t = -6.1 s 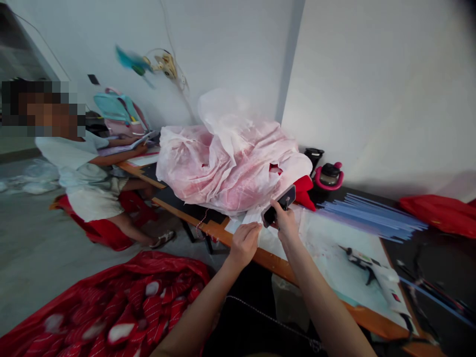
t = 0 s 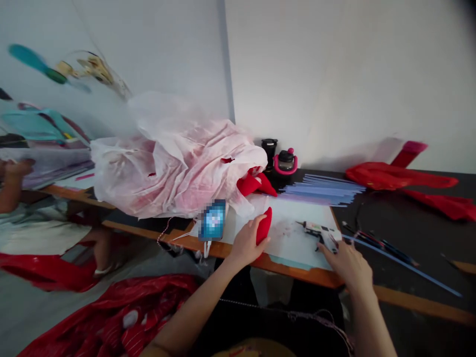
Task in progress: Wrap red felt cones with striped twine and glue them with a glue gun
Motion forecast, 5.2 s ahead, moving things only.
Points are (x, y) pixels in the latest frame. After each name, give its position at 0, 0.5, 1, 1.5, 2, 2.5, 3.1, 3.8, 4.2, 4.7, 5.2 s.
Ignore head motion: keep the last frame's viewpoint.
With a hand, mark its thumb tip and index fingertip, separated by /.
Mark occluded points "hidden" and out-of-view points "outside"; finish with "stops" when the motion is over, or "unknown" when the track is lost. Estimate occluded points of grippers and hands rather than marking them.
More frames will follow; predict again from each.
white hot glue gun: (326, 236) (332, 250) (318, 263) (316, 261) (320, 263) (313, 262) (317, 261) (311, 257) (309, 231) (306, 246) (306, 246)
red felt cone: (263, 227) (258, 256) (259, 255) (259, 255) (260, 252) (259, 243) (259, 256) (258, 261) (219, 246) (177, 276) (195, 287)
red and white striped twine: (309, 315) (309, 315) (309, 315) (309, 315) (309, 315) (309, 315) (309, 315) (309, 315) (309, 315) (296, 315) (148, 314)
small thread snips: (349, 243) (356, 263) (335, 292) (333, 292) hidden hidden (338, 292) (335, 288) (313, 280) (286, 271) (259, 263)
left hand: (268, 239)/(265, 218) (250, 242)/(262, 234) (259, 251)/(256, 232) (260, 252)/(257, 233) (261, 250)/(256, 232) (259, 252)/(262, 235) (261, 249)/(256, 231) (258, 251)/(257, 234) (208, 238)/(216, 223) (168, 272)/(172, 250) (193, 275)/(203, 256)
right hand: (320, 241)/(330, 246) (321, 260)/(320, 251) (309, 269)/(303, 272) (306, 269)/(300, 275) (307, 271)/(307, 260) (301, 271)/(299, 270) (312, 268)/(305, 268) (308, 265)/(301, 270) (311, 235)/(319, 247) (223, 313)/(225, 306) (236, 267)/(236, 282)

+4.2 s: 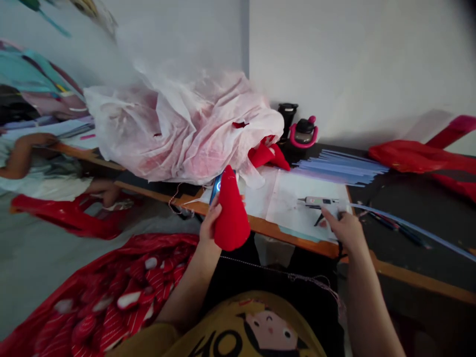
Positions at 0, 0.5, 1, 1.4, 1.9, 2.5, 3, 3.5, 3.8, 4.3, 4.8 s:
white hot glue gun: (327, 207) (334, 219) stops
red felt cone: (231, 213) (190, 236) (207, 247) (252, 230) (257, 228) (260, 229) (260, 230) (248, 237) (243, 238) (245, 231) (253, 238)
red and white striped twine: (303, 279) (309, 280) (270, 265) (292, 262) (307, 256) (307, 251) (305, 250) (289, 248) (282, 250) (249, 222) (255, 226)
small thread snips: (328, 253) (301, 243) (274, 232) (292, 194) (318, 192) (288, 188) (274, 186) (273, 191) (283, 211) hidden hidden
left hand: (220, 205)/(228, 192) (181, 233)/(183, 213) (205, 237)/(214, 222) (254, 238)/(250, 220) (252, 237)/(257, 222) (259, 239)/(266, 227) (259, 239)/(275, 228) (249, 239)/(252, 218) (239, 229)/(230, 206) (248, 229)/(236, 210) (241, 224)/(251, 224)
right hand: (322, 211)/(328, 223) (230, 269)/(232, 264) (251, 235)/(249, 248) (269, 205)/(272, 210) (288, 207)/(287, 211) (273, 200)/(274, 205) (264, 196)/(266, 202) (261, 199)/(264, 204) (264, 212)/(266, 220) (255, 235)/(248, 237) (264, 256)/(247, 238)

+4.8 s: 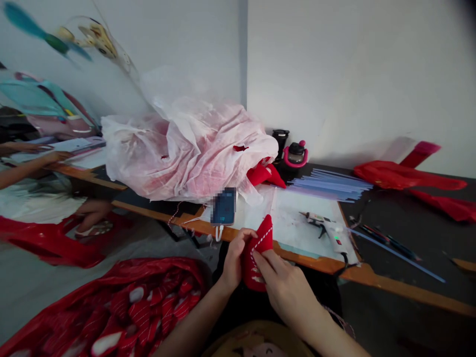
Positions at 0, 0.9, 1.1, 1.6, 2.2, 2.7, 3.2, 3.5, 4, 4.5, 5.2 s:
red felt cone: (258, 254) (270, 242) (270, 241) (271, 244) (274, 255) (315, 283) (290, 238) (300, 225) (326, 241) (343, 239) (378, 291)
red and white striped twine: (261, 241) (275, 291) (275, 290) (272, 286) (269, 271) (273, 238) (298, 295) (315, 265) (311, 211) (389, 289) (374, 243)
small thread snips: hidden (301, 245) (302, 245) (304, 249) (298, 243) (333, 242) (332, 242) (335, 234) hidden hidden (454, 340)
left hand: (247, 239)/(254, 240) (263, 250)/(267, 247) (263, 251)/(269, 247) (263, 251)/(268, 248) (266, 242)/(265, 244) (269, 234)/(272, 237) (295, 247)/(298, 255) (310, 279)/(318, 283) (307, 211)/(308, 213) (381, 293)/(394, 302) (356, 225)/(355, 233)
right hand: (269, 273)/(252, 254) (283, 239)/(278, 233) (282, 236)/(278, 233) (287, 244)/(280, 233) (277, 242)/(278, 232) (319, 252)/(309, 234) (315, 229)/(320, 233) (309, 222)/(318, 217) (343, 237)/(340, 229) (358, 235)/(359, 234) (429, 312)/(410, 278)

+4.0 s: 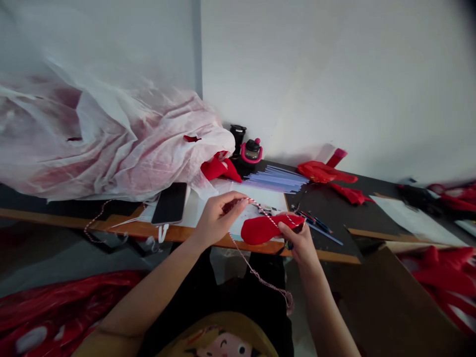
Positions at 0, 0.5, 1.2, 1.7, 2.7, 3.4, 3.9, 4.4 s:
red felt cone: (268, 228) (281, 225) (299, 261) (348, 233) (320, 258) (333, 232) (323, 250) (341, 242)
red and white striped twine: (253, 202) (299, 257) (301, 225) (338, 288) (297, 299) (325, 288) (314, 213) (307, 268)
small thread snips: hidden hidden (337, 282) (346, 278) (361, 269) hidden hidden (365, 272)
left hand: (249, 201)/(251, 204) (293, 260)/(302, 265) (290, 211)/(289, 218) (330, 315)/(329, 327) (308, 272)/(307, 245) (311, 316)/(301, 326) (307, 194)/(302, 201) (307, 272)/(307, 280)
right hand: (279, 223)/(279, 216) (290, 220)/(293, 219) (325, 267)/(319, 247) (356, 241)/(365, 237) (336, 258)/(335, 257) (343, 239)/(353, 235) (339, 255)/(346, 245) (376, 252)/(374, 246)

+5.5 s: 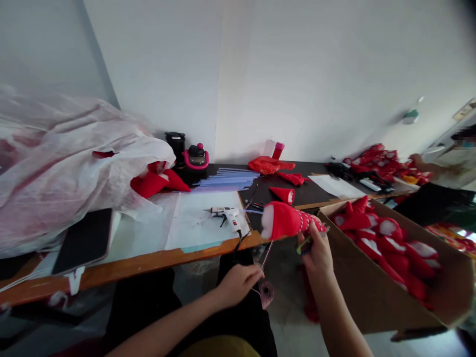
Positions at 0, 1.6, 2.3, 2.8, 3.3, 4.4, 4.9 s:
white hot glue gun: (233, 218) (233, 218) (233, 218) (233, 218) (233, 218) (230, 213) (200, 233)
red felt cone: (289, 221) (290, 219) (268, 238) (218, 228) (191, 234) (154, 239) (159, 231)
red and white striped twine: (265, 260) (254, 270) (229, 256) (223, 282) (197, 277) (186, 289) (169, 269)
small thread snips: (307, 244) (305, 245) (290, 254) (255, 230) (212, 233) hidden hidden
left hand: (263, 272)/(261, 283) (242, 296)/(249, 303) (231, 203)/(233, 202) (196, 234)/(198, 224) (176, 249)/(175, 238) (146, 256)/(153, 245) (154, 248)/(161, 238)
right hand: (310, 223)/(310, 220) (306, 224)/(309, 227) (284, 233)/(286, 230) (247, 212)/(244, 211) (184, 240)/(200, 228) (227, 224)/(232, 222) (201, 249)/(202, 253)

